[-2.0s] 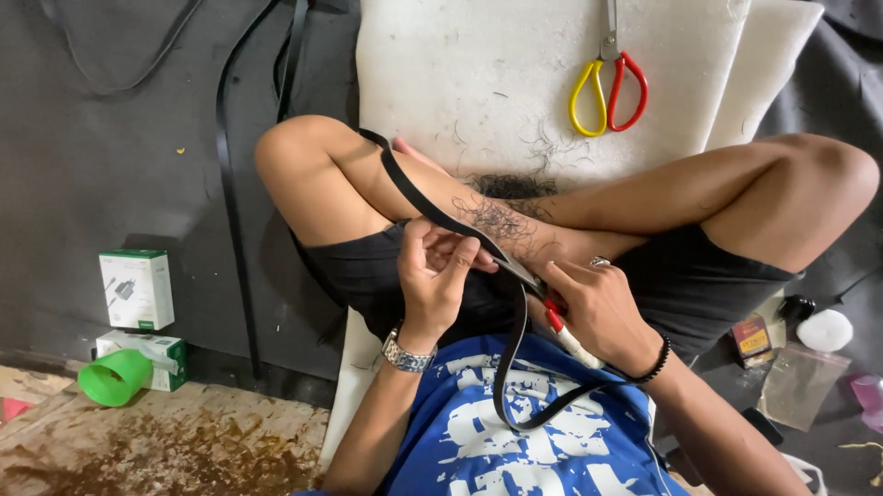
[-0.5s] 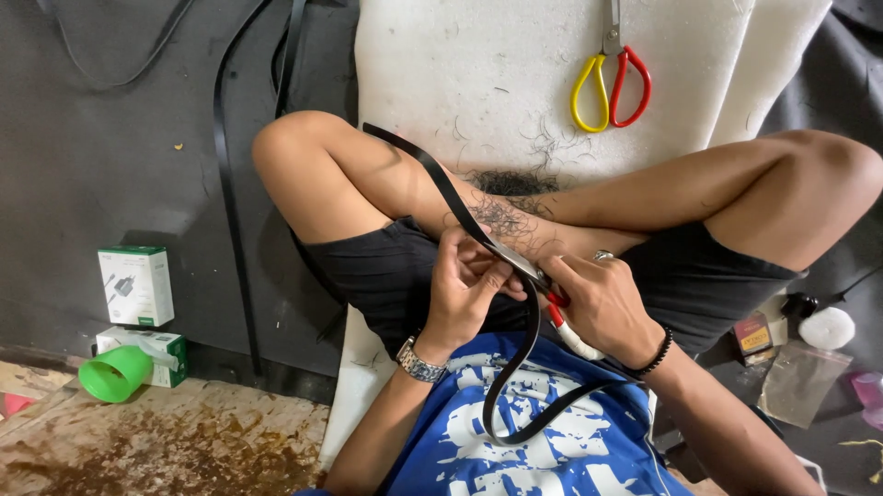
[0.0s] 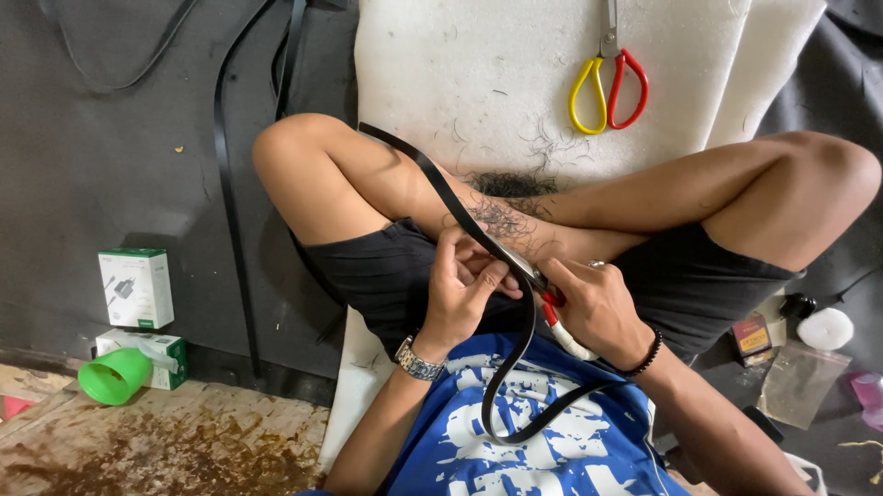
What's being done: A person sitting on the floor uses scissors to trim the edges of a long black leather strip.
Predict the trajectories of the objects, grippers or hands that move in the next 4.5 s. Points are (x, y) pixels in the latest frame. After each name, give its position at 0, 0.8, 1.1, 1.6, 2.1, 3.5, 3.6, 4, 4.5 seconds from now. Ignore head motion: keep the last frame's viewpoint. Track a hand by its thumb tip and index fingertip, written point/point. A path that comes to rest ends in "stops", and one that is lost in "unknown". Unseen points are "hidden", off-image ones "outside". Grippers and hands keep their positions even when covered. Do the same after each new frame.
long black leather strip: (530, 300) (461, 224) (527, 249) (513, 270) (472, 238) (439, 213) (441, 210) (448, 210) (458, 209)
scissors with red, white-wrapped handles: (548, 296) (601, 370) (663, 346) (569, 306) (565, 283) (528, 284) (526, 283) (530, 280) (538, 283)
left hand: (502, 263)/(484, 224) (392, 174)/(353, 136) (456, 217)/(434, 170) (517, 290)/(497, 245) (452, 222)/(449, 197) (453, 221)/(453, 211) (461, 227)/(459, 216) (468, 227)/(471, 214) (482, 236)/(484, 228)
right hand: (541, 288)/(549, 288) (571, 379)/(573, 358) (625, 346)/(625, 334) (538, 312)/(540, 283) (530, 277)/(533, 262) (501, 282)/(519, 252) (503, 277)/(520, 251) (517, 274)/(528, 261) (522, 276)/(536, 262)

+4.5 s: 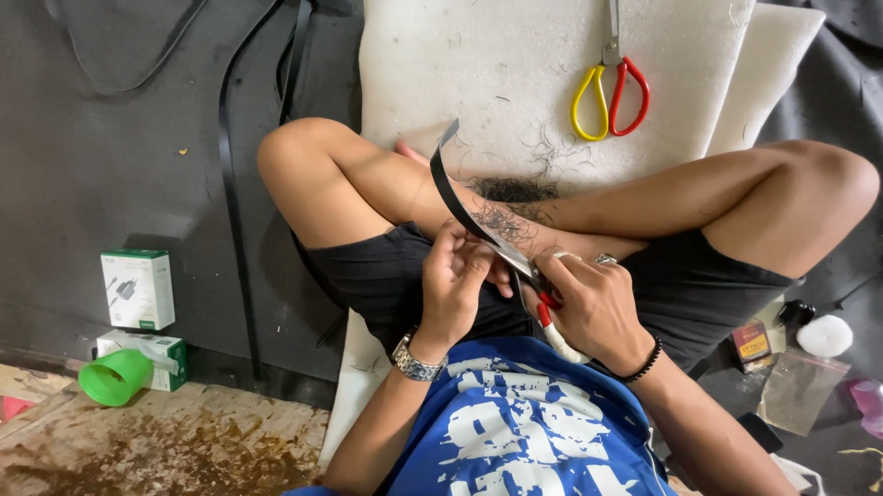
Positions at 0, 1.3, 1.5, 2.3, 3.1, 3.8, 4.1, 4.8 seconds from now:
long black leather strip: (464, 218) (478, 230) (476, 233) (499, 229) (464, 236) (468, 243) (470, 245) (478, 239)
left hand: (487, 244)/(489, 237) (497, 255)/(496, 258) (496, 256)/(497, 258) (496, 254)/(500, 244) (481, 250)/(465, 234) (487, 261)/(470, 248) (491, 260)/(474, 247) (481, 247)/(477, 226)
right hand: (526, 284)/(540, 271) (524, 292)/(541, 279) (527, 286)/(546, 287) (507, 288)/(519, 287) (518, 291)/(538, 287) (521, 300)/(534, 284) (527, 296)/(541, 294) (512, 295)/(522, 291)

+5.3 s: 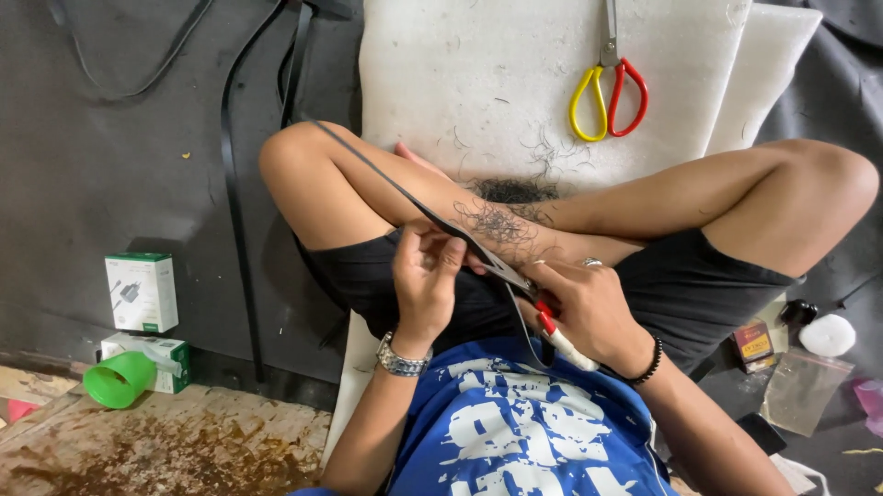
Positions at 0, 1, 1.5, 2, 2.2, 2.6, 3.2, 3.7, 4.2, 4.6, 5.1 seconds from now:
long black leather strip: (483, 256) (499, 272) (500, 288) (509, 298) (510, 298) (516, 308) (521, 322) (520, 330) (527, 334) (526, 338) (532, 345)
left hand: (460, 238)/(453, 227) (487, 261)/(482, 251) (474, 249)/(471, 241) (482, 253)/(482, 250) (484, 253)/(483, 250) (493, 265)/(493, 260) (462, 234)/(463, 232) (462, 242)/(464, 245) (485, 252)/(485, 255) (496, 264)/(492, 266) (503, 267)/(501, 270)
right hand: (515, 300)/(533, 288) (524, 285)/(534, 278) (516, 291)/(534, 292) (514, 288)/(526, 279) (518, 288)/(534, 287) (519, 287)/(536, 288) (501, 293)/(520, 301) (510, 298)/(527, 285) (520, 291)/(531, 281) (517, 289)/(535, 283) (504, 291)/(527, 302)

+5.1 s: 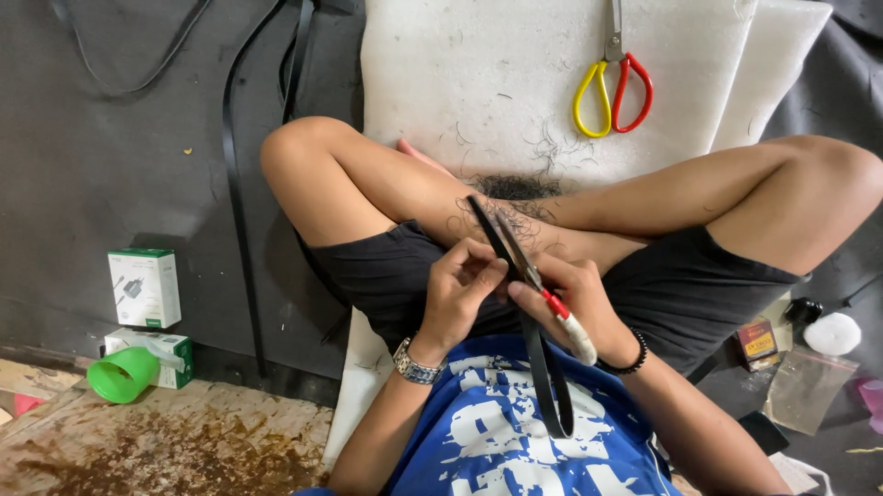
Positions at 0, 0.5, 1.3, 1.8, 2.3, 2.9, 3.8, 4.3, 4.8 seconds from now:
long black leather strip: (533, 342) (526, 343) (532, 349) (535, 354) (532, 357) (498, 396) (352, 210) (518, 246) (460, 58)
scissors with red, white-wrapped handles: (545, 292) (558, 298) (535, 291) (535, 289) (570, 257) (664, 224) (667, 246) stops
left hand: (504, 264)/(501, 267) (450, 230)/(459, 224) (466, 243)/(478, 234) (477, 247)/(487, 237) (460, 242)/(464, 231) (381, 213)/(366, 184) (64, 224)/(34, 217) (226, 308)/(230, 275) (435, 224)/(433, 206)
right hand: (505, 288)/(527, 298) (521, 278)/(530, 258) (521, 284)/(531, 277) (522, 283)/(537, 281) (563, 256)/(577, 238) (634, 246)/(658, 218) (601, 345)/(599, 322) unknown

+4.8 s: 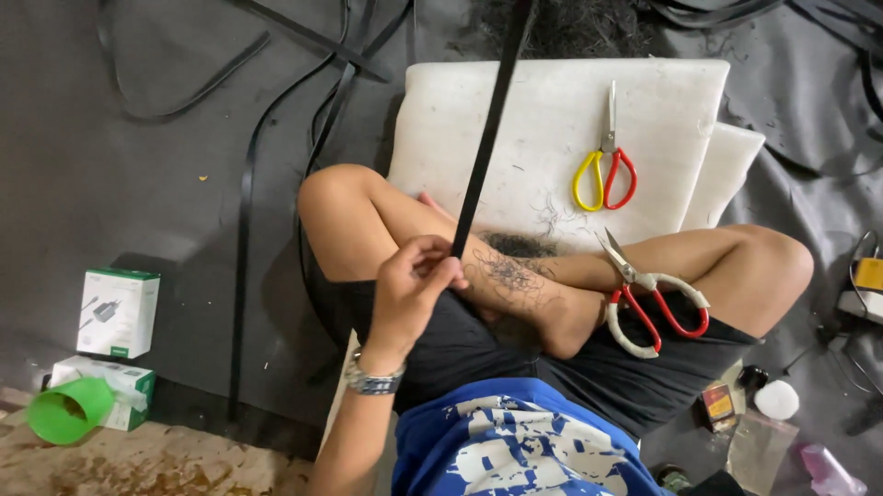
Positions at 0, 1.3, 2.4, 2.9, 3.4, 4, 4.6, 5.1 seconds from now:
long black leather strip: (491, 127) (466, 198) (472, 210) (465, 214) (481, 210) (455, 216) (460, 215) (465, 216)
scissors with red, white-wrapped handles: (644, 292) (558, 339) (562, 341) (560, 342) (567, 329) (573, 356) (562, 352) (560, 352)
left hand: (458, 261)/(452, 246) (516, 302)/(493, 266) (513, 304)/(493, 272) (511, 306)/(491, 278) (519, 310)/(505, 283) (490, 283)/(469, 253) (507, 298)/(486, 275) (513, 309)/(492, 285)
right hand: (666, 82)/(666, 59) (530, 342)/(540, 313) (539, 342)/(543, 323) (537, 344)/(551, 336) (529, 317)/(542, 325) (550, 361)/(554, 345) (543, 354)/(544, 337) (541, 354)/(547, 341)

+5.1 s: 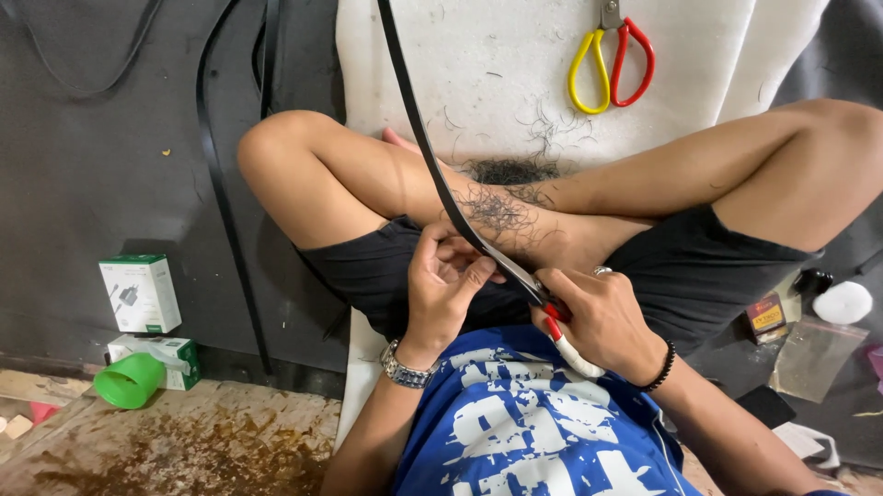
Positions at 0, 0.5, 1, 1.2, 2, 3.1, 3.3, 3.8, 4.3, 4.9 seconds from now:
long black leather strip: (426, 154) (424, 159) (405, 167) (399, 166) (416, 165) (426, 169) (423, 173) (434, 177) (451, 176) (424, 190)
scissors with red, white-wrapped handles: (548, 304) (572, 288) (566, 292) (545, 313) (546, 307) (542, 311) (541, 313) (541, 310) (561, 292) (557, 309)
left hand: (493, 259)/(469, 232) (489, 262)/(466, 236) (462, 251)/(437, 214) (462, 251)/(431, 215) (485, 259)/(457, 228) (488, 265)/(463, 232) (485, 262)/(462, 230) (491, 267)/(468, 231) (507, 275)/(483, 236) (468, 244)/(449, 217)
right hand: (531, 305)/(538, 289) (535, 285)/(549, 290) (528, 288)/(550, 289) (523, 314)/(528, 289) (530, 311)/(529, 284) (522, 313)/(524, 289) (517, 315)/(523, 292) (528, 310)/(530, 294) (526, 283)/(542, 301) (529, 300)/(543, 284)

